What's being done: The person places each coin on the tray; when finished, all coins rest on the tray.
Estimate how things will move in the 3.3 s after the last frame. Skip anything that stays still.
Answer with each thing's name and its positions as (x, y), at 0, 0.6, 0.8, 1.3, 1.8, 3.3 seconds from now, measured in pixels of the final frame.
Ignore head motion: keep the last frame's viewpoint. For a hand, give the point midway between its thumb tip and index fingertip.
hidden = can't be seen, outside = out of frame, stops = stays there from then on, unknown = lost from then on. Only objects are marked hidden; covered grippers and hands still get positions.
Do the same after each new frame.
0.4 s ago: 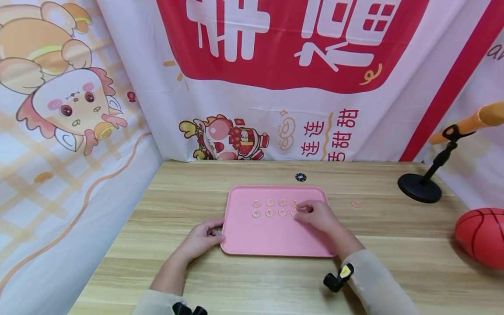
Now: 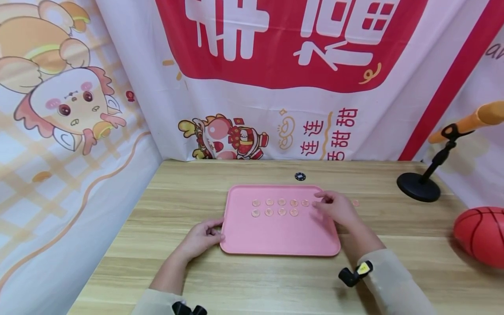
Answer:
small gold coin: (355, 203) hidden hidden hidden hidden (321, 203)
right hand: (310, 199) (340, 195) (345, 197) (350, 199) (350, 202) (317, 200)

